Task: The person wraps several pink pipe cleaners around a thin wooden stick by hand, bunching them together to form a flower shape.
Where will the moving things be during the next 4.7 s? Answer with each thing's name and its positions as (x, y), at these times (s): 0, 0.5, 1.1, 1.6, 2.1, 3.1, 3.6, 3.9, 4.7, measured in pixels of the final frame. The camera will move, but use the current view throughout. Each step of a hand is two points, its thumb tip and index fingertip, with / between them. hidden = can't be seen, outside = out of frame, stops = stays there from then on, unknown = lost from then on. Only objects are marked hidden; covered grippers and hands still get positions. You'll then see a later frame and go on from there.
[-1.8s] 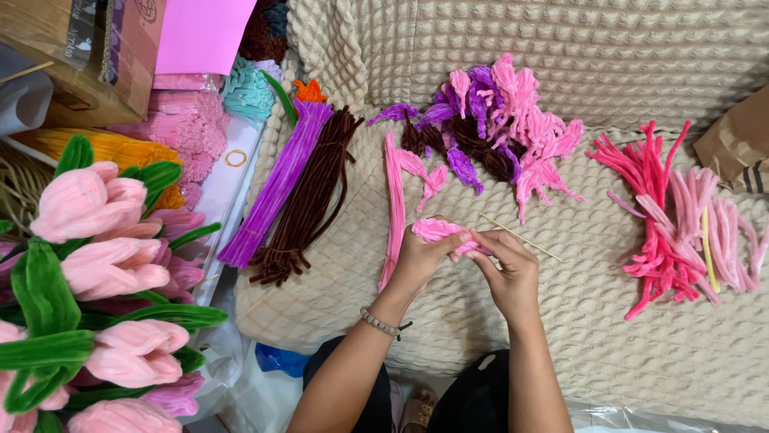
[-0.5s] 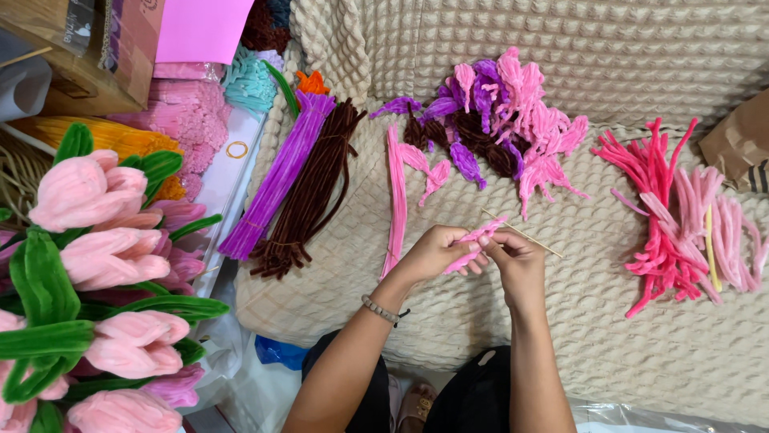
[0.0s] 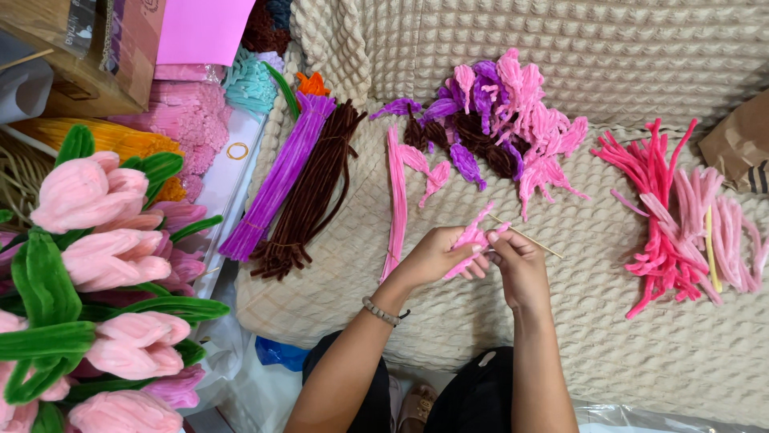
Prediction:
pink pipe cleaner petal: (469, 244) (466, 237) (465, 248) (462, 247) (466, 252) (461, 249) (460, 243) (462, 250) (471, 268)
left hand: (484, 248)/(486, 253) (474, 240)/(475, 242) (488, 258)/(490, 254) (474, 244)/(478, 243) (487, 258)/(492, 262) (476, 240)/(482, 247) (478, 238)/(477, 238) (484, 259)/(479, 257) (495, 280)/(499, 281)
right hand: (489, 235)/(487, 239) (486, 233)/(483, 232) (486, 244)/(487, 242) (483, 245)/(484, 247) (485, 240)/(485, 243) (474, 244)/(476, 236) (482, 239)/(485, 233) (476, 241)/(478, 234) (489, 236)/(468, 234)

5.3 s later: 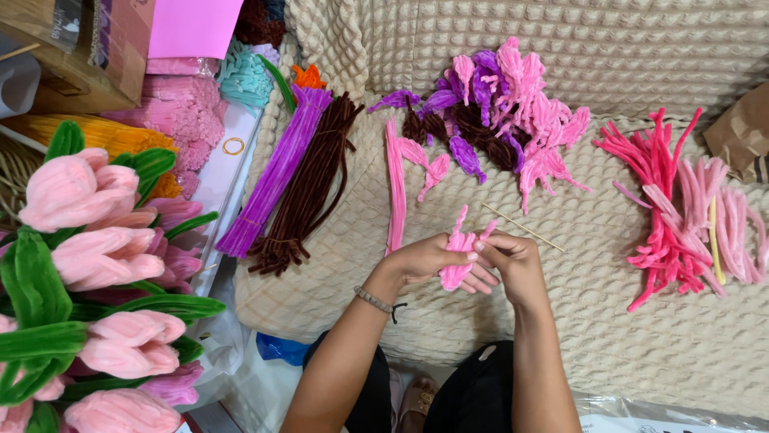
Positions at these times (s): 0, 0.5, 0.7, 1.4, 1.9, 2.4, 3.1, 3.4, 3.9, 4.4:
pink pipe cleaner petal: (458, 256) (454, 256) (453, 254) (451, 246) (458, 243) (453, 238) (458, 259) (460, 258) (459, 264) (466, 269)
left hand: (485, 262)/(489, 263) (478, 272)/(484, 262) (475, 274)/(482, 266) (460, 204)/(455, 199) (450, 195)/(464, 202) (458, 232)/(459, 247) (467, 268)/(468, 277) (469, 266)/(467, 274) (465, 271)/(464, 275) (474, 281)/(474, 286)
right hand: (477, 247)/(472, 247) (454, 248)/(445, 244) (455, 237)/(448, 239) (450, 237)/(449, 227) (462, 226)/(460, 219) (472, 231)/(490, 201) (478, 264)/(479, 263) (479, 262)/(481, 264) (475, 269)/(479, 271) (486, 274)/(492, 276)

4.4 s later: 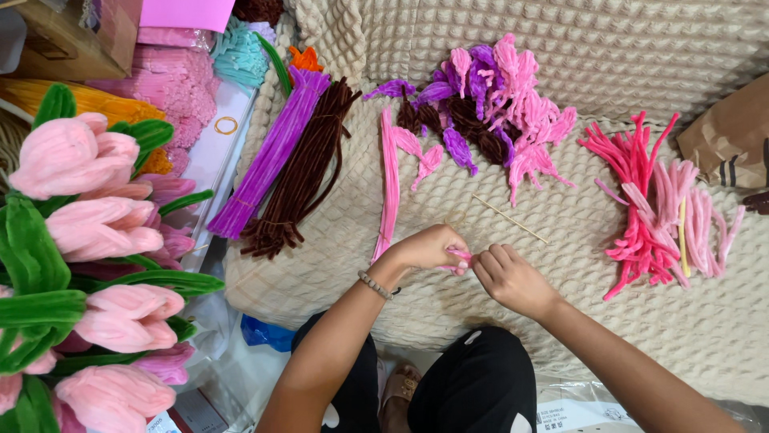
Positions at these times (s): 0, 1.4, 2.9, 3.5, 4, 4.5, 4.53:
pink pipe cleaner petal: (458, 256) (470, 258) (450, 263) (458, 276) (491, 279) (444, 188) (443, 188)
left hand: (464, 268)/(464, 272) (474, 264)/(476, 265) (474, 250)/(479, 252) (486, 273)/(484, 270) (490, 270)/(485, 263) (461, 202)/(460, 198) (459, 201)/(458, 198)
right hand: (477, 261)/(482, 263) (484, 247)/(483, 248) (490, 257)/(478, 257) (491, 265)/(491, 265) (486, 265)/(484, 277) (462, 215)/(465, 216) (459, 215)/(460, 217)

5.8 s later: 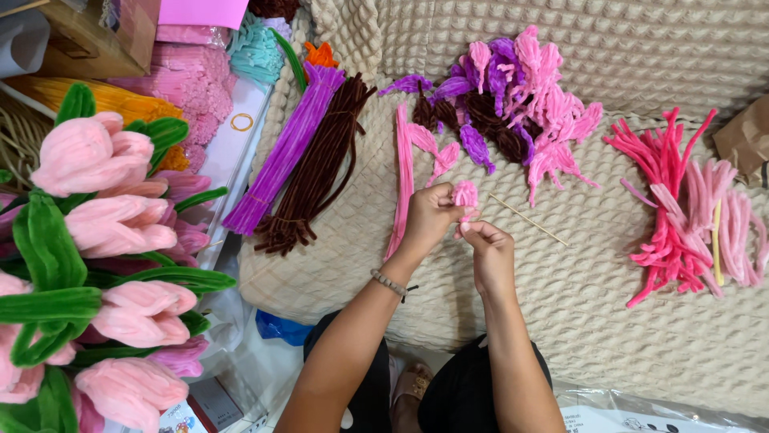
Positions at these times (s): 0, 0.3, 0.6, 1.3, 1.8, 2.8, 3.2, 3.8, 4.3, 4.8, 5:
pink pipe cleaner petal: (465, 197) (469, 197) (467, 201) (471, 202) (476, 199) (461, 201) (472, 201) (463, 209) (470, 200) (480, 207) (481, 210)
left hand: (465, 208)/(462, 203) (467, 211)/(464, 203) (465, 200)/(465, 204) (479, 221)/(476, 202) (484, 228)/(479, 208) (474, 216)/(468, 208) (478, 221)/(476, 207) (474, 225)/(472, 211) (463, 206)/(465, 207) (471, 211)/(475, 198) (471, 214)/(469, 206)
right hand: (461, 224)/(458, 228) (457, 228)/(455, 232) (460, 229)/(460, 232) (467, 227)/(467, 230) (473, 224)/(471, 229) (474, 225)/(472, 228) (478, 226)/(474, 229) (478, 223)/(475, 228) (465, 228)/(462, 231) (476, 222)/(466, 234) (475, 223)/(465, 238)

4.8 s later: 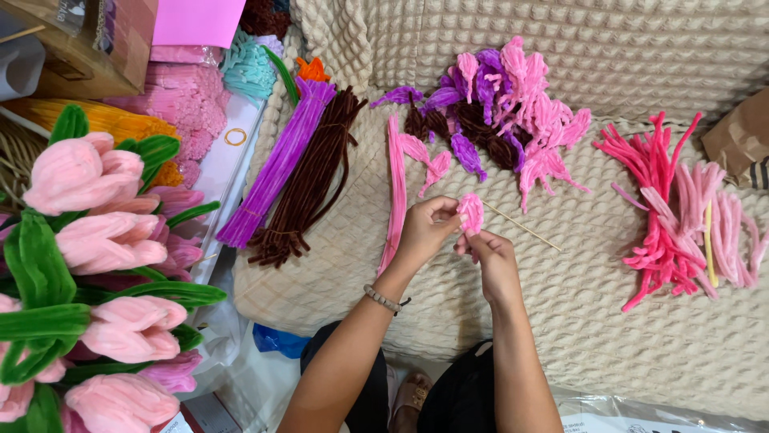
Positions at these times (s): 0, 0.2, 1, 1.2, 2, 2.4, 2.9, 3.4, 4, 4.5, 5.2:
pink pipe cleaner petal: (471, 214) (472, 217) (457, 224) (461, 218) (460, 208) (464, 209) (478, 216) (470, 218) (451, 220) (456, 230) (455, 219)
left hand: (463, 219)/(466, 206) (462, 222)/(461, 214) (467, 210)/(479, 201) (479, 228)/(479, 226) (472, 222)/(475, 219) (466, 217)/(468, 216) (467, 225)/(466, 216) (479, 219)/(482, 228) (467, 210)/(472, 209) (455, 209)/(476, 203) (449, 205)/(460, 194)
right hand: (469, 229)/(459, 242) (468, 231)/(458, 246) (458, 234)/(450, 251) (462, 233)/(452, 250) (463, 234)/(447, 240) (468, 228)/(451, 232) (479, 228)/(468, 246) (469, 235)/(461, 251) (455, 238)/(451, 259) (465, 238)/(447, 251) (458, 241)/(453, 261)

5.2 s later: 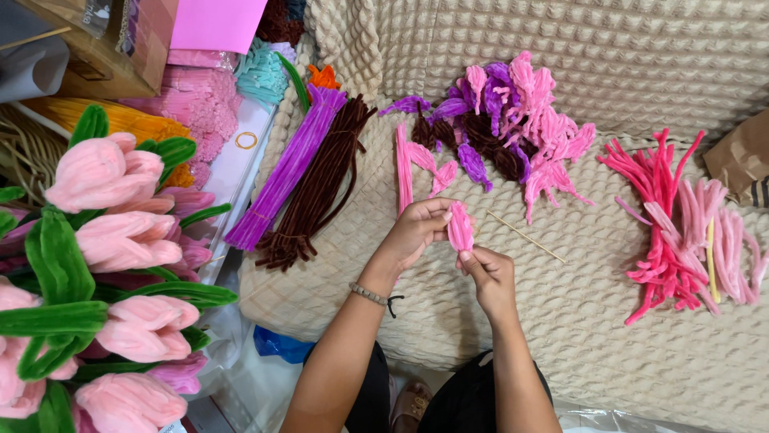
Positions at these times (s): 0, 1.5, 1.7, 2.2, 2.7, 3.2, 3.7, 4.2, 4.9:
pink pipe cleaner petal: (460, 227) (470, 226) (463, 233) (465, 235) (465, 235) (480, 227) (471, 238) (461, 254) (466, 253)
left hand: (455, 214)/(466, 203) (471, 229)/(476, 232) (481, 231)/(476, 235) (480, 227)/(490, 224) (463, 219)/(476, 214) (475, 234)/(460, 245) (483, 242)/(457, 257) (480, 263)/(465, 268) (470, 238)/(456, 254)
right hand: (463, 249)/(458, 269) (465, 243)/(457, 261) (459, 249)/(455, 266) (467, 251)/(465, 269) (464, 249)/(458, 269) (479, 241)/(469, 258) (469, 254)/(467, 274) (462, 273)/(472, 295) (469, 266)/(476, 288)

